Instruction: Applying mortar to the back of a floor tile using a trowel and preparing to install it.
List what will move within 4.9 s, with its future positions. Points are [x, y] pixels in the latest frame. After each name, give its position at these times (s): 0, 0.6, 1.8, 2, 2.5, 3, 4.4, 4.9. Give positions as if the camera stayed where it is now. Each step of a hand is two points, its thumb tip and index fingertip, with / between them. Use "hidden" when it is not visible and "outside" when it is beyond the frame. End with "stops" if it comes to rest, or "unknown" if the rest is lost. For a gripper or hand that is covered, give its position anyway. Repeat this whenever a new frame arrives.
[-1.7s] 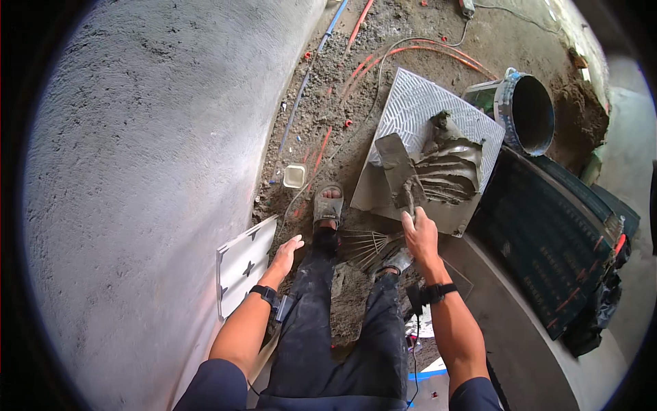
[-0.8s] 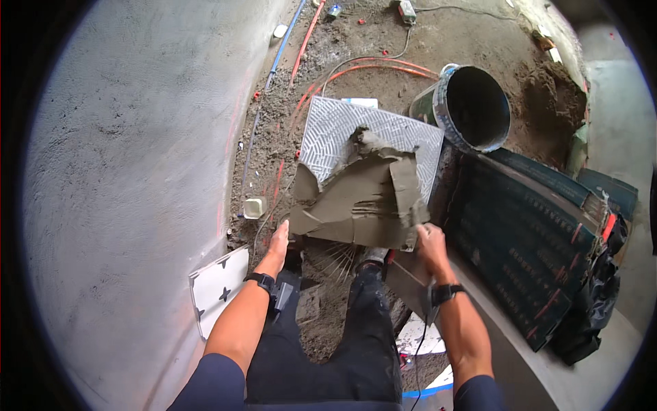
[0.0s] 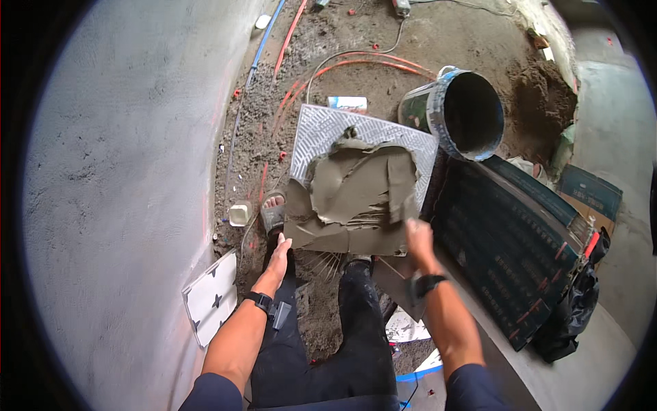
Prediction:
red-handled steel trowel: [404, 202] [378, 247] [424, 217] [416, 222] [408, 213] [455, 185] [356, 161] [378, 174]
left hand: [289, 240]/[283, 234] [283, 239]/[268, 235] [265, 197]/[274, 201] [259, 199]/[267, 203] [266, 232]/[263, 234] [270, 234]/[265, 232] unknown
right hand: [410, 219]/[410, 230] [393, 262]/[395, 267] [426, 227]/[418, 234] [417, 233]/[408, 239] [423, 224]/[431, 228] [458, 198]/[459, 206] [364, 171]/[362, 185] [379, 184]/[377, 197]

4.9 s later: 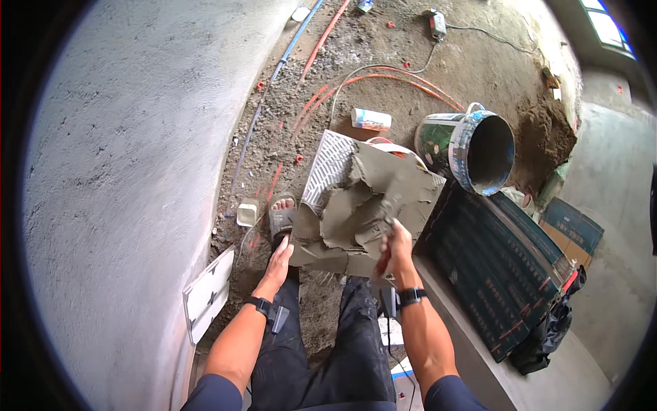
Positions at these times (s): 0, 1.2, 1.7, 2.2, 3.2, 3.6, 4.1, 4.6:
red-handled steel trowel: [393, 206] [318, 161] [316, 204] [340, 210] [350, 201] [371, 193] [411, 199] [431, 202]
left hand: [291, 246]/[286, 237] [290, 244]/[297, 242] [287, 255]/[292, 251] [267, 268]/[272, 262] [291, 255]/[288, 249] [289, 255]/[284, 248] unknown
right hand: [393, 216]/[388, 227] [320, 175]/[312, 190] [316, 221]/[319, 231] [346, 233]/[356, 239] [357, 224]/[366, 228] [376, 216]/[385, 220] [413, 220]/[417, 225] [437, 221]/[437, 225]

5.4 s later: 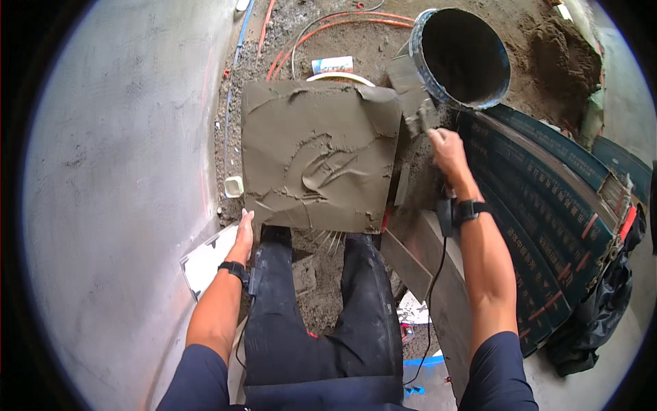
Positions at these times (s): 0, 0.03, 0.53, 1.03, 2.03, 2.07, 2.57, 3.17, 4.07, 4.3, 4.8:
red-handled steel trowel: [420, 113] [411, 119] [433, 177] [390, 191] [354, 250] [348, 245] [313, 230] [305, 199] [256, 145] [268, 142] [256, 125]
right hand: [429, 134]/[433, 144] [424, 141]/[426, 153] [443, 194]/[447, 201] [415, 196]/[422, 197] [369, 259]/[381, 257] [364, 256]/[376, 255] [330, 242]/[340, 244] [319, 210]/[327, 218] [261, 157]/[258, 170] [264, 157]/[266, 171] [261, 136]/[263, 151]

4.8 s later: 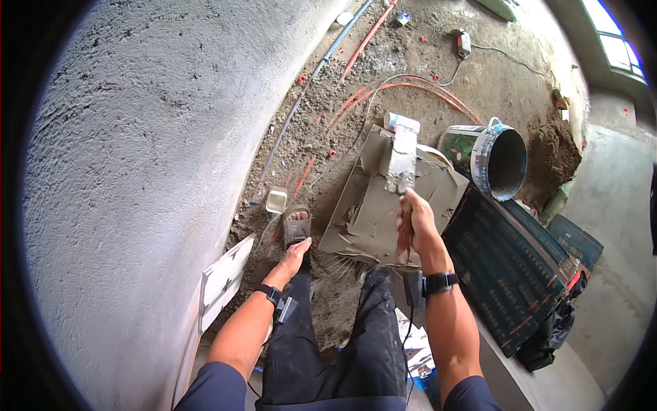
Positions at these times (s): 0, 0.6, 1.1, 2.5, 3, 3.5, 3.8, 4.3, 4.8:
red-handled steel trowel: [402, 177] [379, 196] [407, 179] [358, 259] [386, 232] [444, 234] [395, 178] [338, 181] [408, 200]
left hand: [307, 242]/[313, 240] [288, 250]/[292, 248] [288, 274]/[291, 272] [294, 282]/[296, 277] [281, 281]/[280, 277] [281, 292]/[274, 266] [133, 363]/[105, 340] [118, 346]/[96, 330] [109, 343]/[91, 321]
right hand: [407, 189]/[401, 201] [390, 215]/[396, 218] [418, 203]/[418, 214] [372, 284]/[381, 283] [412, 261]/[409, 263] [459, 252]/[453, 259] [416, 211]/[423, 213] [353, 213]/[363, 215] [409, 226]/[414, 229]

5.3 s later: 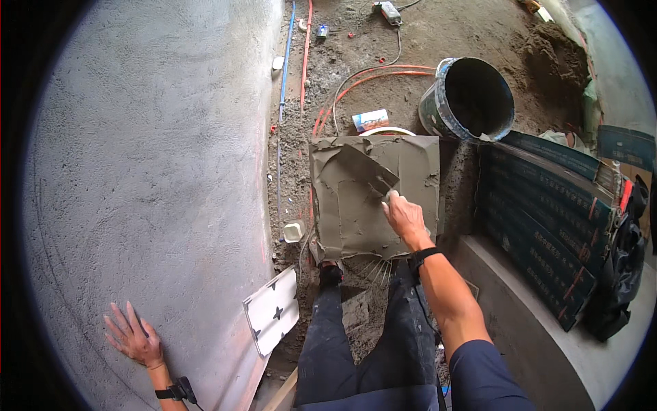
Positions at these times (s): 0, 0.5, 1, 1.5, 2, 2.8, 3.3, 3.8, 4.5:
square patterned floor tile with mortar: [375, 198] [375, 198] [375, 198] [375, 198] [375, 198] [375, 198] [378, 197] [383, 231] [411, 212]
red-handled steel trowel: [380, 182] [437, 182] [447, 187] [429, 220] [436, 266] [495, 128] [478, 102] stops
left hand: [136, 319]/[126, 301] [136, 316]/[126, 300] [134, 314]/[124, 299] [140, 313]/[127, 299] [134, 317]/[118, 298] [242, 263]/[233, 240] [314, 239]/[316, 240] [315, 268]/[320, 267] [274, 232]/[281, 215]
right hand: [384, 206]/[396, 203] [439, 205]/[448, 207] [458, 202]/[460, 207] [443, 234]/[436, 242] [442, 276]/[434, 283] [513, 197]/[517, 177] [443, 231]/[443, 231] [440, 262]/[443, 268] [519, 227]/[487, 219]

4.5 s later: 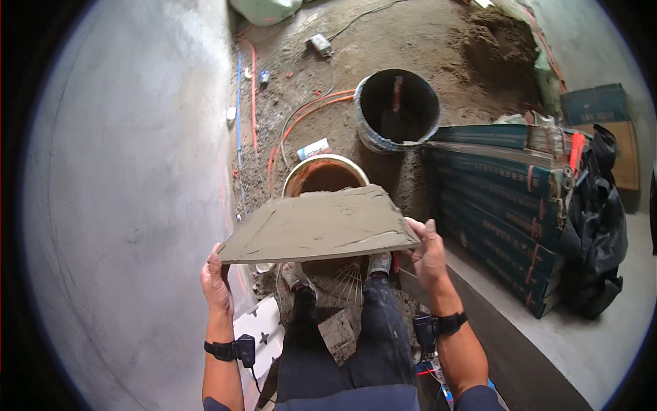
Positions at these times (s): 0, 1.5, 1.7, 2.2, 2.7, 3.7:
square patterned floor tile with mortar: [318, 228] [312, 205] [309, 204] [326, 209] [311, 199] [447, 367]
left hand: [211, 258]/[223, 247] [404, 194]/[406, 182] [402, 191]/[396, 185] [416, 197]/[407, 187] [407, 193]/[402, 189] unknown
right hand: [431, 220]/[403, 220] [375, 187]/[398, 197] [367, 185]/[397, 195] [255, 220]/[246, 220] [228, 201]/[236, 199] [398, 383]/[399, 360]

